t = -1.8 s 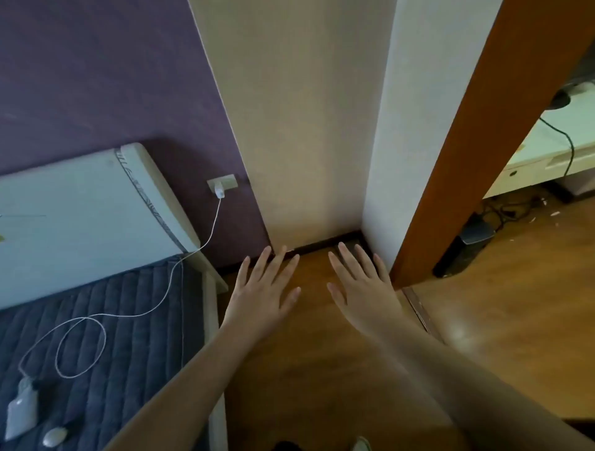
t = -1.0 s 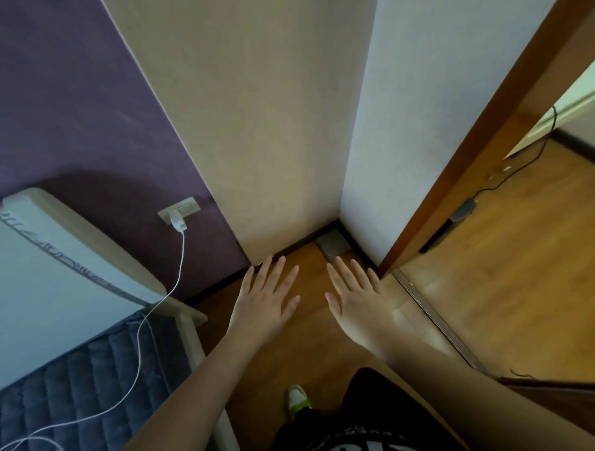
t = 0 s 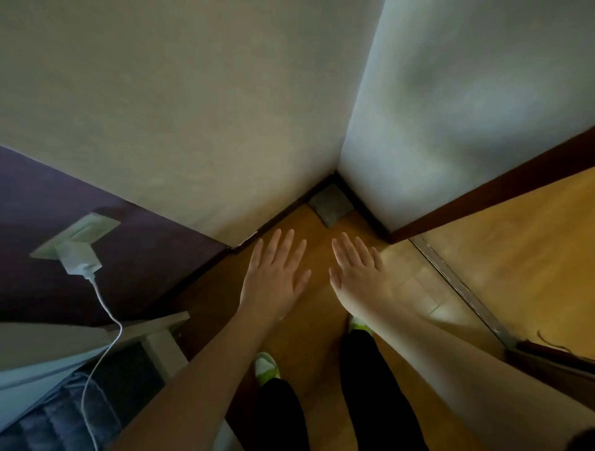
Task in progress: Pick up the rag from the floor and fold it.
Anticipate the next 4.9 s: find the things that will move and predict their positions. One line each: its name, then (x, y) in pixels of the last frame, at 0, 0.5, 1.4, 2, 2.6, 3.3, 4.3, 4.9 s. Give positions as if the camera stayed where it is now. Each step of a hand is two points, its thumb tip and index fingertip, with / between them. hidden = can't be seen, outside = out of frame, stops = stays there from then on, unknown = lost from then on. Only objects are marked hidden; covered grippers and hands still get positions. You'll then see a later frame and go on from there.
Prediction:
gray cloth rag: (331, 205) (331, 205) (331, 205) (329, 216) (331, 234) (328, 242) (324, 254) (320, 256)
left hand: (310, 267)/(303, 233) (292, 252)/(292, 231) (306, 245)/(304, 228) (305, 243)/(306, 228) (310, 258)/(315, 243) (311, 255)/(319, 248) (310, 262)/(310, 258) (308, 254)/(304, 247)
right hand: (329, 265)/(335, 236) (309, 249)/(319, 227) (320, 235)/(321, 221) (326, 249)/(327, 236) (331, 267)/(331, 254) (332, 274)/(333, 260) (333, 268)/(334, 260) (333, 259)/(337, 256)

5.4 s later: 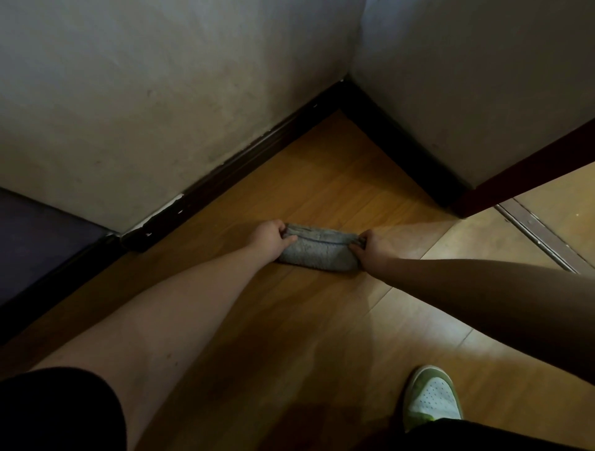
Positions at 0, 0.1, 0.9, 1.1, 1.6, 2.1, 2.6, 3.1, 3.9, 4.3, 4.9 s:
gray cloth rag: (321, 248) (321, 249) (331, 240) (335, 236) (341, 222) (351, 185) (374, 184) (385, 169) (386, 185) (374, 175) (374, 168)
left hand: (295, 233)/(284, 228) (296, 231)/(284, 226) (306, 223)/(296, 217) (316, 219)/(307, 206) (354, 207)/(356, 197) (334, 127)/(339, 143) (368, 161)/(377, 141) (372, 146)/(378, 120) (363, 160)/(384, 147) (366, 160)/(376, 127) (359, 147)/(371, 134)
right hand: (348, 242)/(359, 240) (350, 242)/(359, 240) (358, 249)/(367, 236) (362, 253)/(361, 238) (346, 234)/(345, 214) (353, 187)/(355, 170) (391, 169)/(386, 158) (405, 156)/(401, 134) (392, 167)/(397, 156) (386, 171)/(386, 140) (391, 162)/(385, 143)

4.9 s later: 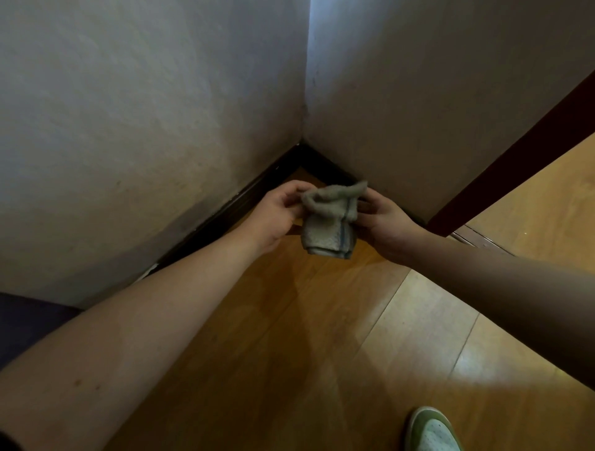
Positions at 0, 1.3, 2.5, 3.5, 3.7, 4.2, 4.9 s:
gray cloth rag: (331, 219) (332, 209) (327, 206) (331, 219) (333, 222) (325, 231) (330, 224)
left hand: (313, 203)/(321, 192) (323, 218)/(315, 169) (319, 224)/(318, 196) (323, 217)/(317, 193) (303, 197)/(316, 213) (320, 218)/(319, 221) (311, 217)/(313, 210)
right hand: (343, 212)/(335, 197) (339, 208)/(339, 200) (335, 221)/(335, 199) (334, 215)/(340, 207) (338, 221)/(344, 206) (342, 244)/(336, 229) (324, 221)/(332, 218)

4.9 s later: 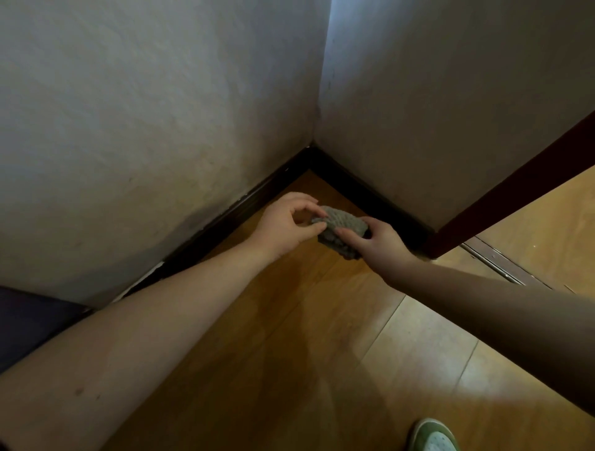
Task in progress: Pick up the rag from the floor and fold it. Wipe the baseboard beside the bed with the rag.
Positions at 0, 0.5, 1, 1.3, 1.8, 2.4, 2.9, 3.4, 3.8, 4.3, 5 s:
gray cloth rag: (341, 230) (312, 210) (314, 225) (289, 224) (191, 276) (84, 381) outside outside outside outside (20, 412)
left hand: (322, 222)/(325, 215) (324, 207)/(306, 202) (315, 242)/(309, 212) (297, 238)/(287, 210) (198, 289)/(184, 267) (101, 387)/(68, 385) outside outside outside (20, 422)/outside (41, 417)/outside
right hand: (335, 227)/(343, 224) (329, 222)/(318, 210) (322, 235)/(323, 216) (300, 237)/(304, 220) (204, 285)/(200, 262) (103, 371)/(89, 340) (125, 396)/(104, 374) (126, 407)/(105, 382) (143, 417)/(118, 395) (141, 417)/(117, 395) (145, 411)/(125, 391)

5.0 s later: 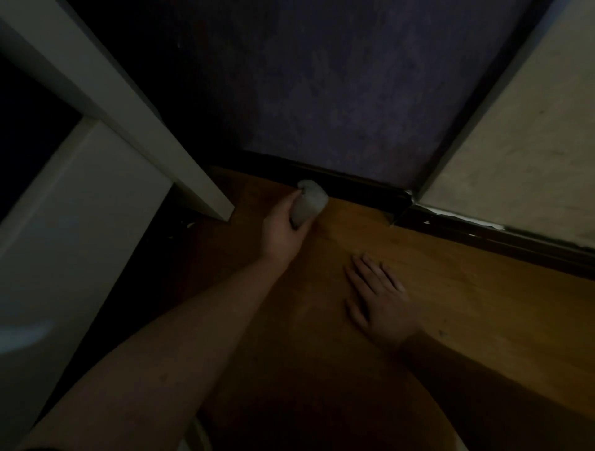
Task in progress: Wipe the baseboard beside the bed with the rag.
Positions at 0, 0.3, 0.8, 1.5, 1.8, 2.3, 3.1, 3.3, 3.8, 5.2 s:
gray cloth rag: (309, 203) (259, 180) (320, 191) (374, 207) (370, 212) (275, 187) (344, 207) (368, 214) (379, 220) (471, 272)
left hand: (311, 219)/(298, 195) (270, 193)/(247, 174) (331, 203)/(310, 180) (388, 220)/(366, 196) (375, 230)/(365, 202) (279, 204)/(267, 182) (357, 219)/(334, 200) (379, 230)/(360, 208) (386, 237)/(373, 211) (463, 248)/(450, 245)
right hand: (347, 297)/(348, 265) (347, 298)/(348, 263) (346, 300)/(347, 262) (386, 327)/(386, 290) (385, 327)/(386, 290) (387, 327)/(386, 290) (385, 328)/(386, 293) (385, 328)/(385, 293) (387, 327)/(385, 292) (491, 259)/(478, 249)

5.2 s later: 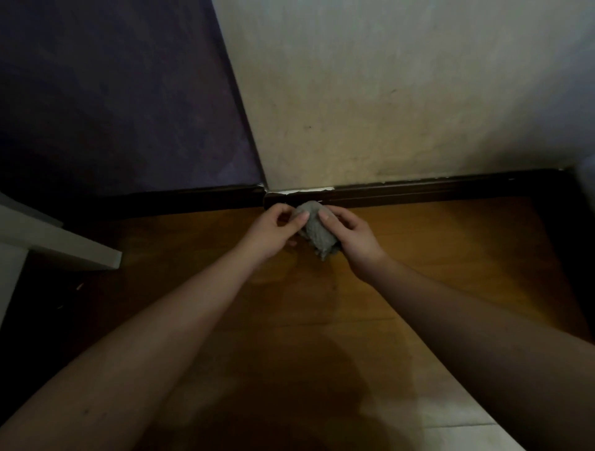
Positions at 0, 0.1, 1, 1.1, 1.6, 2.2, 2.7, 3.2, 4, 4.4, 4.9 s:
gray cloth rag: (317, 228) (321, 228) (330, 236) (325, 232) (326, 230) (313, 231) (286, 237) (280, 224) (329, 221) (283, 214) (375, 204)
left hand: (305, 212)/(301, 214) (309, 217)/(305, 218) (320, 234)/(321, 213) (317, 228)/(316, 206) (315, 245)/(316, 204) (302, 239)/(294, 225) (270, 241)/(260, 220) (291, 279)/(262, 244) (288, 275)/(263, 244) (284, 275)/(263, 246) (284, 273)/(263, 243)
right hand: (319, 213)/(317, 210) (330, 210)/(321, 211) (334, 218)/(338, 207) (334, 212)/(332, 202) (320, 250)/(324, 212) (306, 251)/(308, 217) (280, 250)/(294, 225) (279, 235)/(292, 218) (324, 233)/(341, 212) (282, 225)/(293, 208) (371, 217)/(385, 199)

